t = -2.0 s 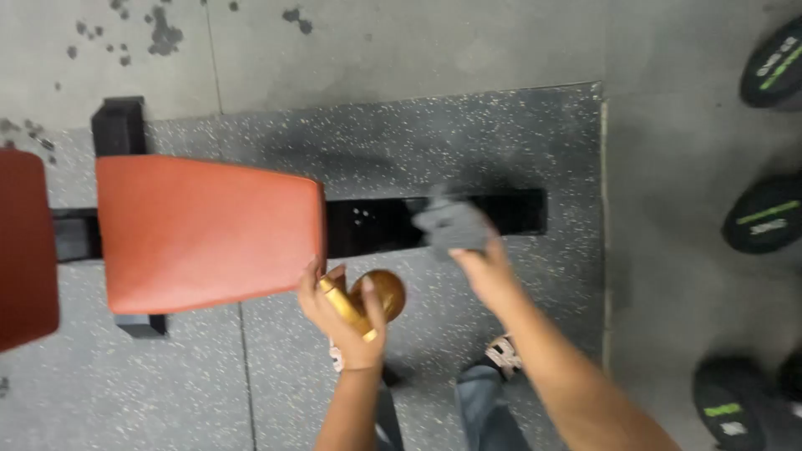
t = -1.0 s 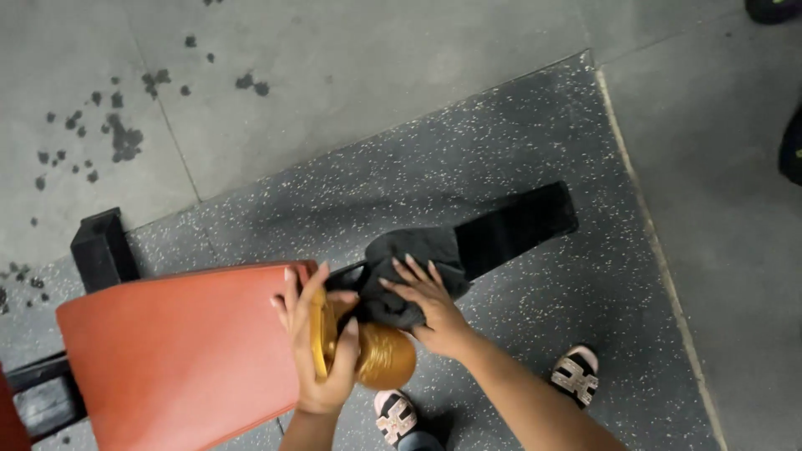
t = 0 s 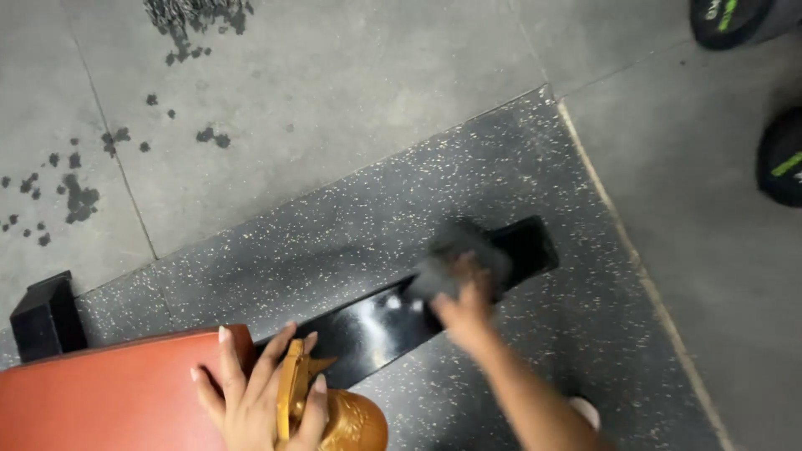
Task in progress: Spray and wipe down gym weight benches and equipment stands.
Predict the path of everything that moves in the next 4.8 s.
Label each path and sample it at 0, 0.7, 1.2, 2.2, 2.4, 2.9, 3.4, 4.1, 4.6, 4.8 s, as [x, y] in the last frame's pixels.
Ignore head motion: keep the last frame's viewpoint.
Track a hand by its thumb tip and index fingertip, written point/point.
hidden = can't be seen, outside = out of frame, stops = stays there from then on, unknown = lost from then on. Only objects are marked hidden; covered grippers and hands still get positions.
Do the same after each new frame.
gold spray bottle: [332, 413] outside outside [233, 449] [227, 433] [257, 373] [258, 389] [349, 342] [364, 364] [335, 378]
dark gray cleaning cloth: [461, 266] [558, 277] [397, 359] [302, 271] [262, 302] [376, 253] [383, 255] [443, 241] [549, 239] [564, 231]
left hand: [321, 387]/[305, 338] [340, 426]/[326, 377] [331, 428]/[315, 381] [220, 422]/[202, 372] [223, 408]/[211, 368] [236, 356]/[207, 311] [247, 374]/[216, 326] [349, 333]/[329, 285] [340, 346]/[330, 301] [305, 367]/[286, 326]
right hand: [437, 299]/[464, 257] [547, 282]/[566, 275] [404, 415]/[374, 375] [294, 297]/[310, 262] [255, 326]/[268, 295] [363, 266]/[377, 256] [380, 270]/[379, 259] [436, 274]/[461, 250] [547, 256]/[553, 260] [550, 247]/[541, 255]

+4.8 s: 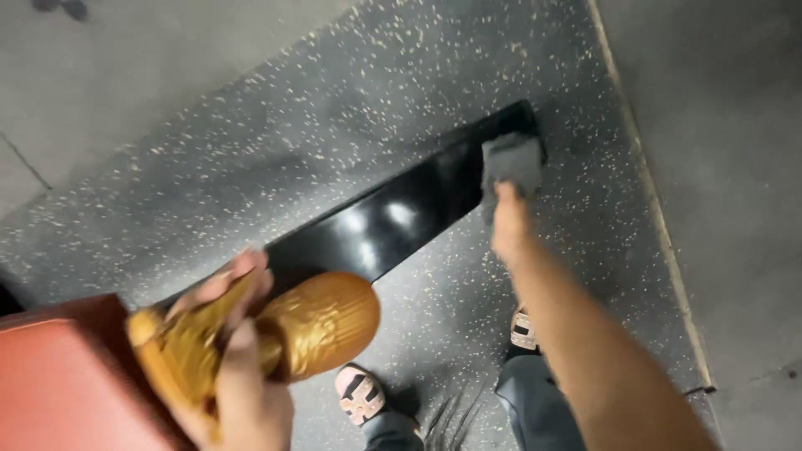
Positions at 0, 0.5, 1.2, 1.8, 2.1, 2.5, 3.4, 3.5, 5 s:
gold spray bottle: [278, 338] [125, 446] [206, 448] outside outside outside outside outside hidden
dark gray cleaning cloth: [513, 167] [306, 324] [321, 274] [371, 219] [305, 362] [452, 321] outside outside hidden
left hand: [240, 331]/[210, 293] outside/[36, 430] [156, 444]/[136, 406] outside/[160, 448] outside outside outside outside unknown
right hand: [501, 185]/[494, 195] [269, 354]/[316, 316] [317, 317]/[325, 278] [366, 250]/[374, 228] [331, 384]/[311, 343] [451, 294]/[453, 290] outside/[454, 444] outside unknown

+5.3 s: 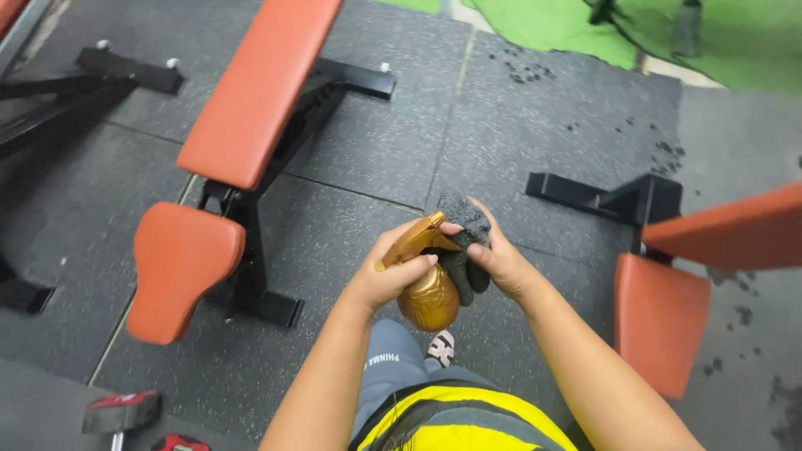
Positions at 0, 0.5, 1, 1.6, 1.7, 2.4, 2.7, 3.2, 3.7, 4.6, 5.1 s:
gold spray bottle: [425, 282] [279, 221] [246, 150] [277, 82] [280, 81] [280, 60] [298, 52] [327, 17] [331, 35] [321, 91] [302, 120]
dark gray cleaning cloth: [464, 244] [408, 186] [395, 106] [373, 43] [360, 38] [347, 28] [389, 5] [383, 36] [384, 33] [379, 17] [341, 12]
left hand: [429, 265]/[444, 230] [276, 205]/[269, 176] [250, 128]/[231, 112] [273, 77]/[247, 60] [275, 75]/[251, 58] [281, 53]/[264, 41] [296, 44]/[285, 36] [329, 11]/[322, 9] [333, 26]/[328, 34] [310, 79]/[306, 92] [290, 114]/[277, 121]
right hand: [475, 249]/[465, 201] [418, 173]/[426, 147] [411, 81]/[408, 79] outside/[376, 24] [362, 5]/[369, 20] [350, 19]/[353, 10] [383, 1]/outside [381, 35]/[379, 16] [379, 33]/[379, 18] [379, 18]/outside [343, 21]/[323, 10]

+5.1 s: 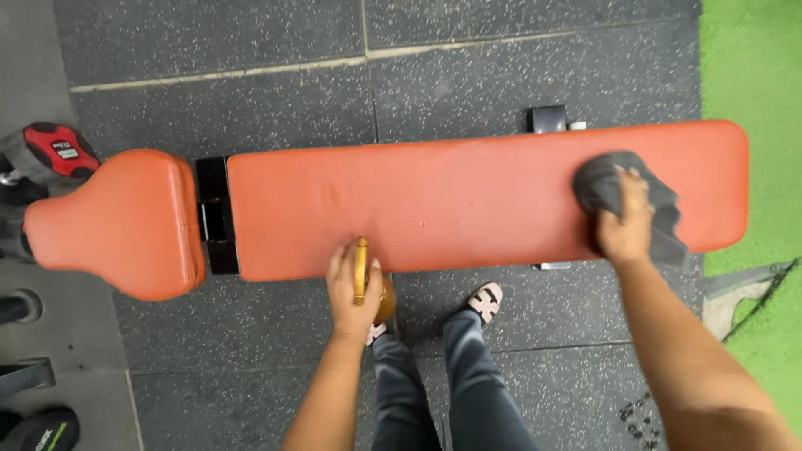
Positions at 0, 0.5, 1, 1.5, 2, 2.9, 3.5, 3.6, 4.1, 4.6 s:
gold spray bottle: [371, 287] [255, 303] [200, 281] [143, 336] [115, 309] [204, 279] [356, 233] [408, 229] [455, 216] [454, 220]
dark gray cleaning cloth: [624, 203] [328, 212] [544, 178] [224, 180] [280, 258] [279, 171] [635, 186] [584, 200] [676, 197] [532, 188]
left hand: [373, 262]/[358, 243] [241, 280]/[227, 263] [186, 270]/[155, 243] [124, 328]/[89, 306] [101, 302]/[63, 279] [190, 273]/[176, 245] [348, 228]/[319, 185] [402, 220]/[379, 173] [446, 214]/[441, 167] [446, 214]/[444, 174]
right hand: [610, 211]/[619, 170] [329, 248]/[293, 222] [522, 193]/[537, 149] [223, 222]/[180, 185] [288, 300]/[235, 281] [272, 201]/[254, 151] [608, 189]/[661, 169] [557, 216]/[600, 175] [655, 233]/[704, 198] [525, 226]/[527, 168]

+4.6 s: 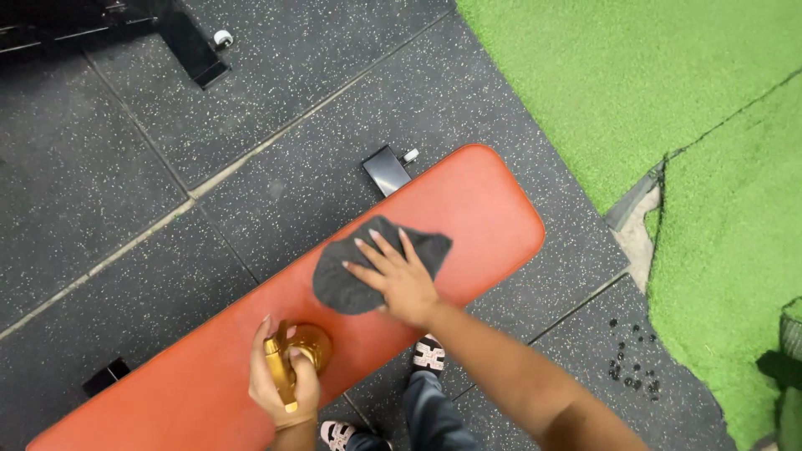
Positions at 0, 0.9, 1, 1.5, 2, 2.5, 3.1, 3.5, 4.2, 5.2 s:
gold spray bottle: [298, 355] [292, 349] [291, 352] [300, 368] [292, 371] outside outside outside outside outside
dark gray cleaning cloth: [373, 264] [481, 250] [485, 240] [527, 266] [419, 325] [457, 253] [285, 368] [344, 293] [232, 425] [108, 375]
left hand: [289, 353]/[266, 320] [283, 343]/[264, 311] [280, 345]/[261, 313] [292, 359]/[275, 325] [285, 365]/[271, 330] outside/[130, 441] outside outside outside outside
right hand: [389, 298]/[356, 253] [458, 264]/[499, 243] [472, 240]/[517, 239] [530, 259]/[545, 258] [399, 336]/[450, 332] [454, 280]/[457, 236] [332, 385]/[264, 387] [358, 325]/[335, 288] [254, 446]/outside [124, 400]/[96, 362]

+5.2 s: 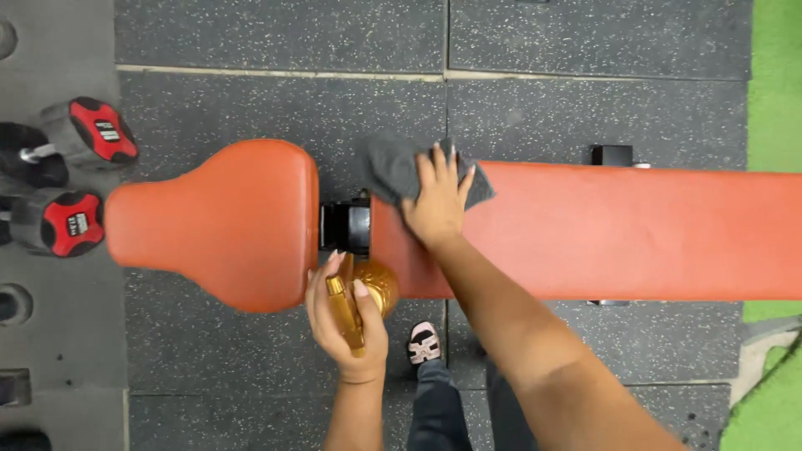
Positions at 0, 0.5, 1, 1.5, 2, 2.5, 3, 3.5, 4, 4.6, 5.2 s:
gold spray bottle: [363, 294] [425, 237] [546, 191] [663, 183] [753, 193] [721, 203] [478, 252] [331, 285] [388, 275] [402, 266] [295, 275]
dark gray cleaning cloth: [416, 172] [390, 173] [691, 193] [636, 204] outside [689, 227] [695, 209] [383, 204] [533, 217] [528, 204] [393, 214]
left hand: [357, 285]/[333, 263] [424, 230]/[404, 203] [542, 188]/[533, 155] [662, 175]/[662, 142] [758, 185]/[771, 150] [720, 198]/[740, 160] [477, 242]/[486, 210] [334, 275]/[325, 247] [398, 262]/[389, 248] [408, 256]/[396, 243] [296, 260]/[269, 232]
right hand: [406, 200]/[420, 155] [394, 192]/[402, 167] [675, 205]/[707, 197] [636, 220]/[643, 195] outside [660, 258]/[699, 216] [661, 224]/[708, 213] [384, 247]/[378, 198] [526, 233]/[564, 218] [512, 223]/[549, 202] [386, 236]/[393, 200]

